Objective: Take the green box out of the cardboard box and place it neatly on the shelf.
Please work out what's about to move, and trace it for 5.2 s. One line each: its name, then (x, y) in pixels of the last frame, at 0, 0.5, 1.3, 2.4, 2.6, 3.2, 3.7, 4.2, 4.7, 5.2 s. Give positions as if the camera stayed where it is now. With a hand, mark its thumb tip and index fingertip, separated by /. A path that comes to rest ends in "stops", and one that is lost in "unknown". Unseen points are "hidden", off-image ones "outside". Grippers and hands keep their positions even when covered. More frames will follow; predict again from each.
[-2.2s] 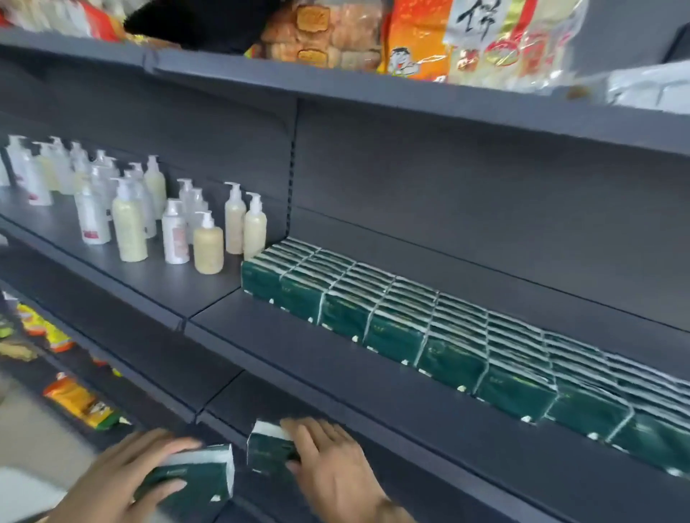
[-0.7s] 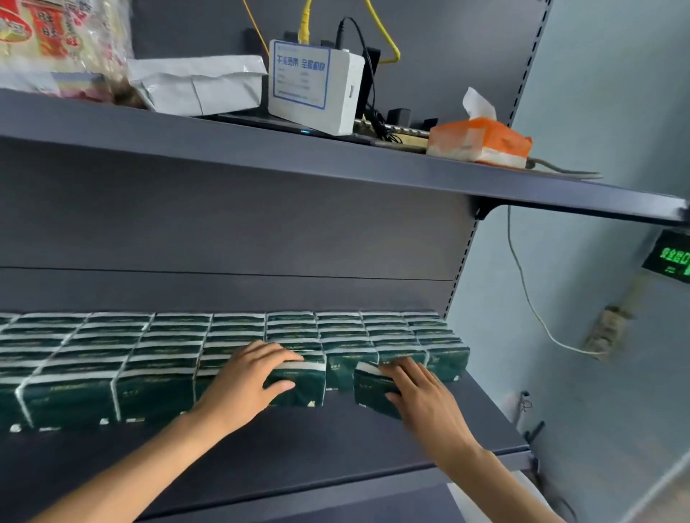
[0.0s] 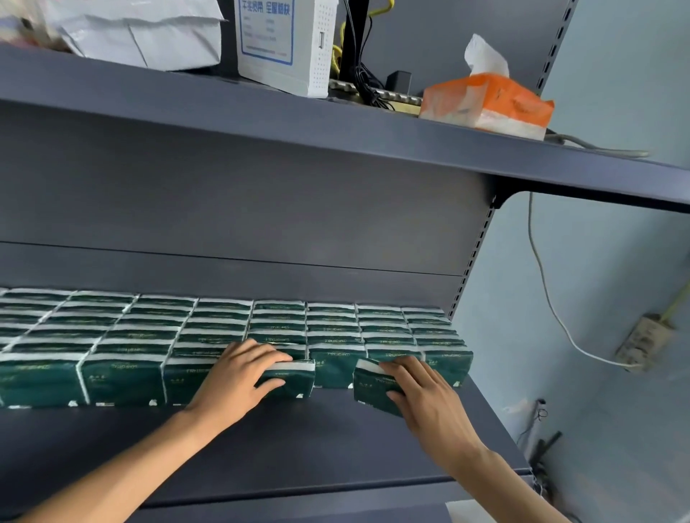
green tissue pack: (382, 387) (367, 384) (341, 372) (332, 382) stops
left hand: (283, 380)/(288, 359) (276, 383)/(280, 355) (276, 377)/(279, 358) (269, 383)/(277, 350) (244, 378)/(250, 341) outside unknown
right hand: (392, 393)/(383, 367) (379, 388)/(368, 365) (346, 372)/(337, 354) (339, 366)/(336, 345) (316, 356)/(314, 333) (47, 459)/(38, 399) unknown

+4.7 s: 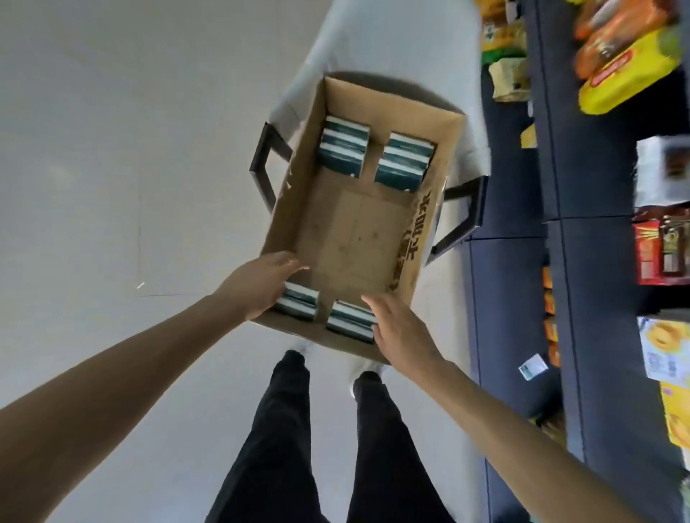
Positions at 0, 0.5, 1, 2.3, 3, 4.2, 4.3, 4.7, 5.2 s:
left hand: (279, 280)/(307, 261) (288, 292)/(302, 280) (294, 289)/(305, 279) unknown
right hand: (377, 322)/(367, 294) (355, 313)/(352, 298) (357, 312)/(355, 300) unknown

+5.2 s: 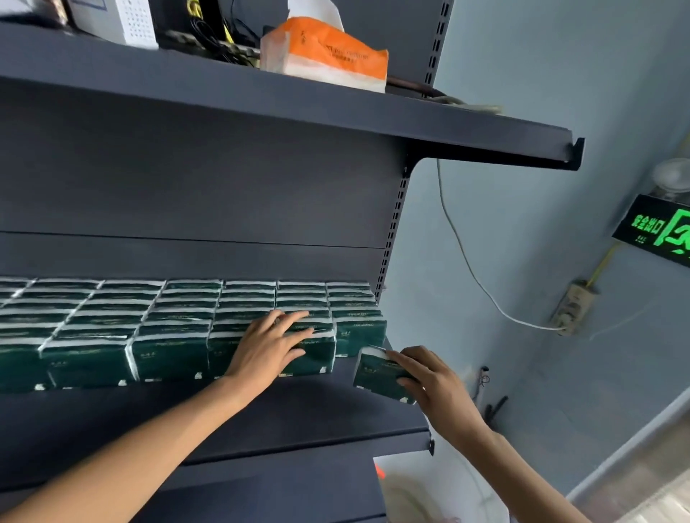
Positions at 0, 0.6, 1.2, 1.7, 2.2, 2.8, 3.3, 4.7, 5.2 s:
green tissue pack: (384, 375) (359, 348) (355, 342) (353, 346) (353, 346) hidden hidden hidden hidden
left hand: (300, 355)/(306, 332) (298, 357)/(301, 330) (298, 356)/(301, 331) (283, 346)/(287, 308) (149, 366)/(139, 311) outside unknown
right hand: (403, 376)/(388, 354) (376, 353)/(362, 336) (360, 351)/(357, 330) (345, 341)/(351, 317) (216, 354)/(219, 315) outside unknown

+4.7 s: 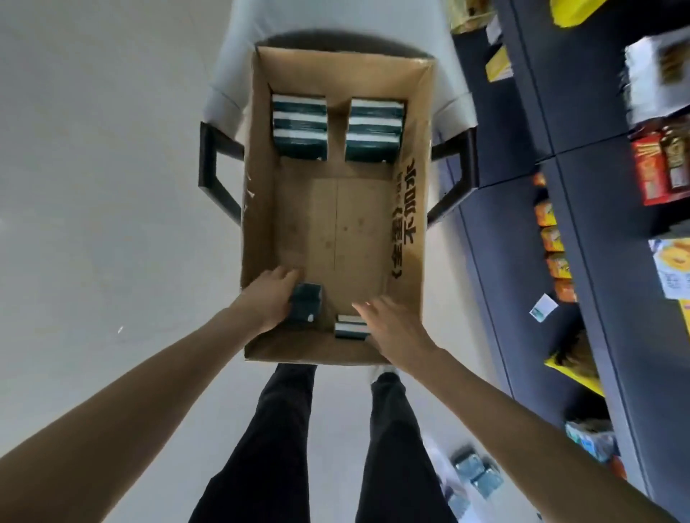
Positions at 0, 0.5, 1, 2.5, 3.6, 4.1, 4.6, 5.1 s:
left hand: (290, 300)/(298, 272) (300, 307)/(304, 282) (294, 311)/(298, 293) unknown
right hand: (369, 330)/(354, 298) (358, 321)/(348, 300) (364, 317)/(355, 300) unknown

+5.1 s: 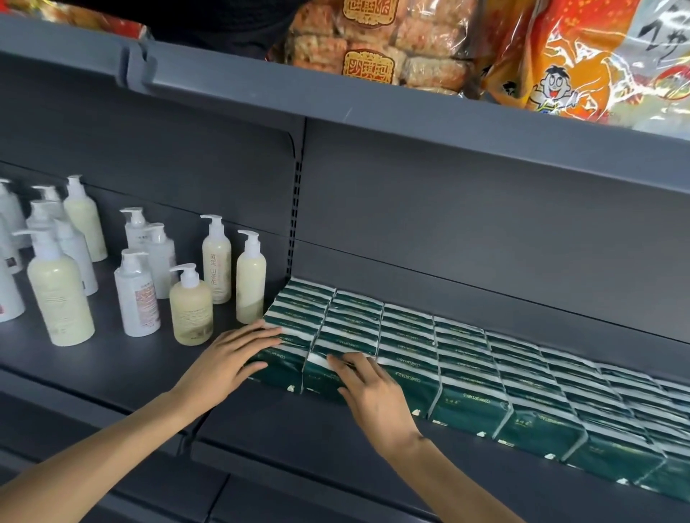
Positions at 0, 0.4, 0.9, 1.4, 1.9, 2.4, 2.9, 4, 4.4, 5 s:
left hand: (268, 364)/(281, 339) (268, 364)/(282, 338) (273, 367)/(286, 330) (299, 390)/(299, 344) outside/(262, 498) outside outside outside outside outside
right hand: (344, 394)/(332, 359) (348, 412)/(333, 362) (343, 399)/(338, 357) (371, 394)/(369, 343) (342, 515)/(321, 444) outside outside outside outside outside

